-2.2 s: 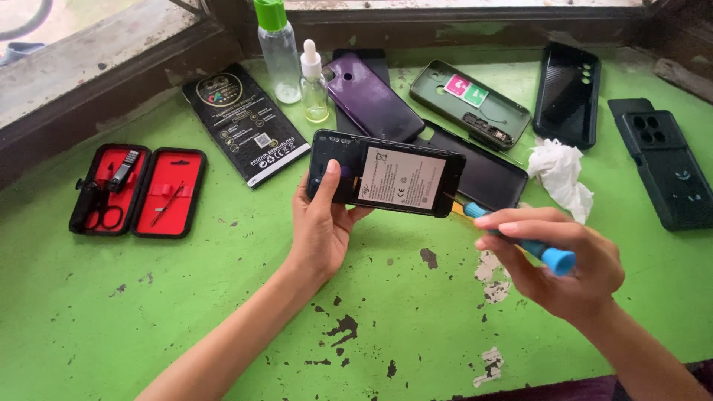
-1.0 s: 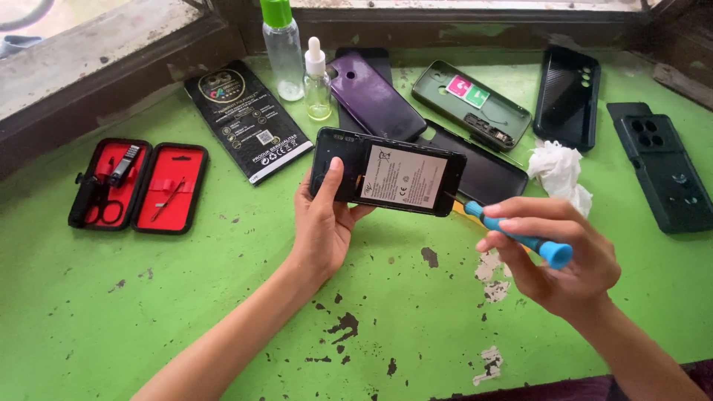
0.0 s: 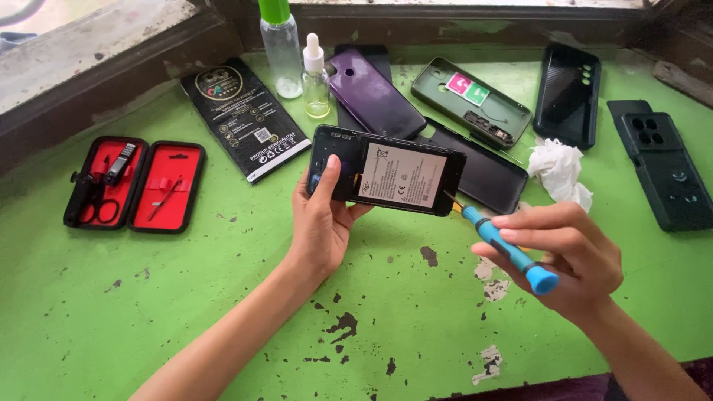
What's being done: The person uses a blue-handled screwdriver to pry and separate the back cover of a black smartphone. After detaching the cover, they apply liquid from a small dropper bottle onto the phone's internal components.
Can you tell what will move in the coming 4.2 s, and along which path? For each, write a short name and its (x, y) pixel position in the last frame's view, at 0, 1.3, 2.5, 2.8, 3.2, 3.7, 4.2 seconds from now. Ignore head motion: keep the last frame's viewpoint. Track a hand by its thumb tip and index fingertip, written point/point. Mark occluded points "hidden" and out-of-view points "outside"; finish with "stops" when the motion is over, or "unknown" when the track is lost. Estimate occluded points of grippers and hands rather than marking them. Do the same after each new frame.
blue-handled screwdriver: (502, 244) (541, 233) (516, 237) (510, 233) (520, 234) (521, 239) (522, 242)
right hand: (477, 257)/(509, 234) (516, 232)/(548, 223) (494, 249)/(532, 233) (509, 250)/(519, 235) (499, 249)/(518, 232) (494, 251)/(539, 237) (497, 248)/(532, 236)

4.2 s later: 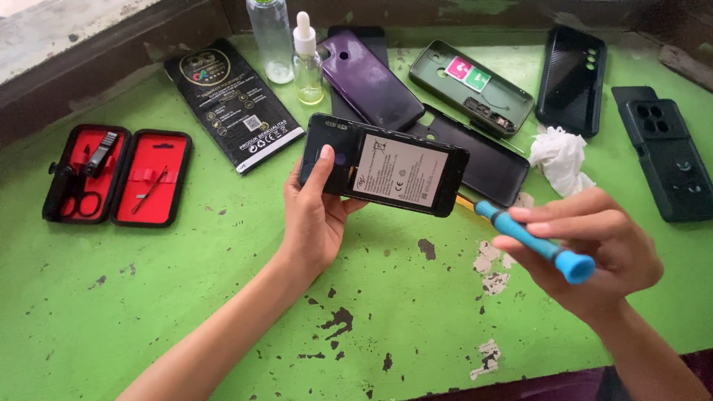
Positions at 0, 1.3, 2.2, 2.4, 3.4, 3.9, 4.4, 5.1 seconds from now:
blue-handled screwdriver: (526, 236) (579, 263) (533, 266) (537, 267) (516, 262) (504, 260) (496, 264) (503, 267)
right hand: (499, 242)/(536, 230) (549, 244)/(570, 250) (514, 267)/(561, 263) (520, 269)/(562, 263) (481, 271)/(534, 257) (488, 267)/(498, 256) (477, 277)/(485, 266) (484, 273)/(491, 259)

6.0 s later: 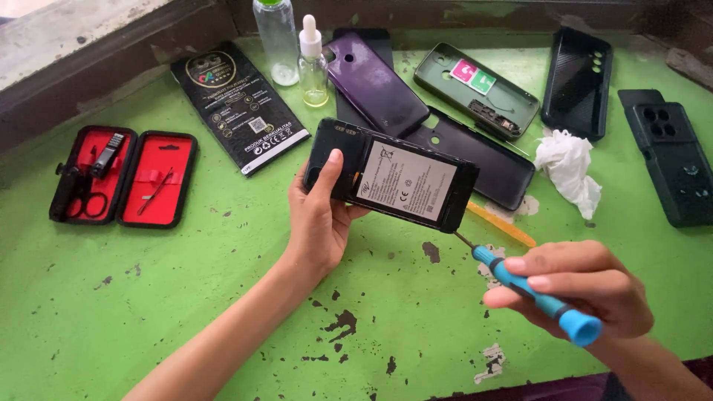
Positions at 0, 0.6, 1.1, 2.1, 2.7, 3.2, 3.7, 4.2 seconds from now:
black smartphone with exposed battery: (391, 175) (397, 185) (395, 186) (427, 192) (394, 185) (387, 201) (387, 198) (377, 191)
blue-handled screwdriver: (526, 287) (617, 274) (583, 269) (517, 226) (521, 145) (457, 140) (468, 143) (468, 143)
left hand: (338, 155)/(342, 157) (350, 162)/(354, 159) (348, 161)/(350, 159) (420, 196)/(405, 159) (415, 227)/(390, 173) (429, 242)/(396, 189) (412, 239)/(395, 178) (416, 220)/(383, 187)
right hand: (489, 306)/(537, 282) (602, 271)/(632, 271) (562, 275)/(610, 263) (444, 199)/(451, 223) (493, 146)/(495, 116) (440, 142)/(440, 128) (313, 26)/outside (309, 29)/(308, 15)

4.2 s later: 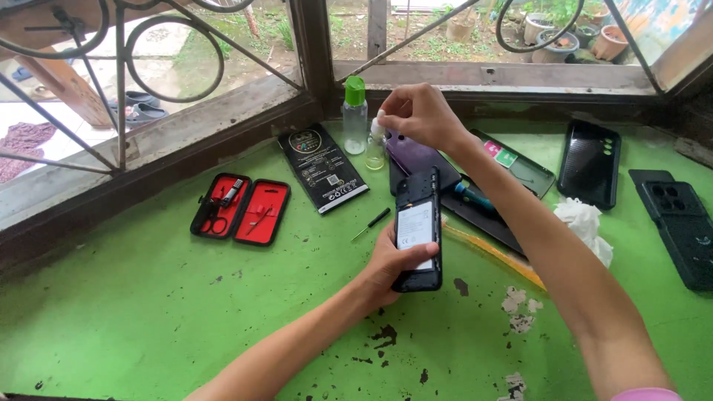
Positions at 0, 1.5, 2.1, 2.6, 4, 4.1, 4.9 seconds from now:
black smartphone with exposed battery: (418, 229) (417, 226) (440, 252) (439, 252) (459, 282) (461, 294) (474, 324)
white-capped glass dropper: (379, 126) (414, 81) (539, 222) (526, 235) (549, 262) (535, 237) (591, 222)
orange toothbrush: (492, 252) (492, 252) (492, 252) (488, 258) (483, 328) (481, 339) (517, 296)
left hand: (444, 249)/(422, 229) (421, 224)/(424, 221) (445, 249)/(436, 236) (443, 249)/(435, 238) (463, 285)/(475, 267) (467, 293)/(484, 277) (478, 329)/(491, 309)
right hand: (377, 123)/(377, 115) (425, 69)/(433, 65) (553, 229)/(532, 224) (539, 236)/(504, 249) (556, 281)/(557, 286) (547, 259)/(523, 242) (606, 235)/(585, 225)

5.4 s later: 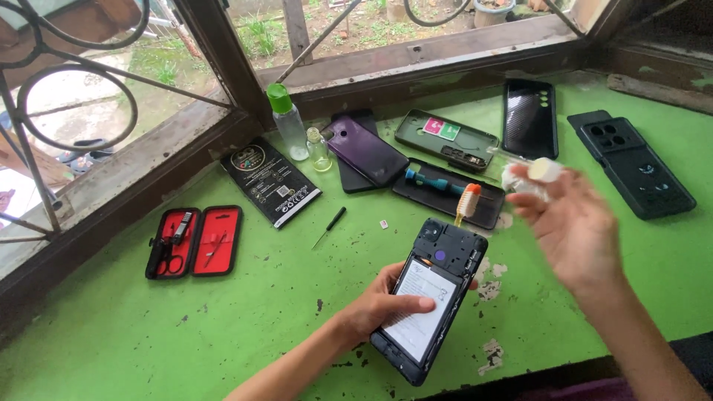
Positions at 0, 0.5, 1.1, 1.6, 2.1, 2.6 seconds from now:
white-capped glass dropper: (538, 168) (522, 193) (506, 204) (504, 198) (504, 201) (513, 189)
left hand: (431, 306)/(454, 276) (428, 299)/(451, 261) stops
right hand: (561, 173)/(542, 167) (547, 200)/(558, 185) (534, 210)/(538, 198) (529, 206)/(536, 195) (526, 208)/(531, 200) (536, 198)/(547, 189)

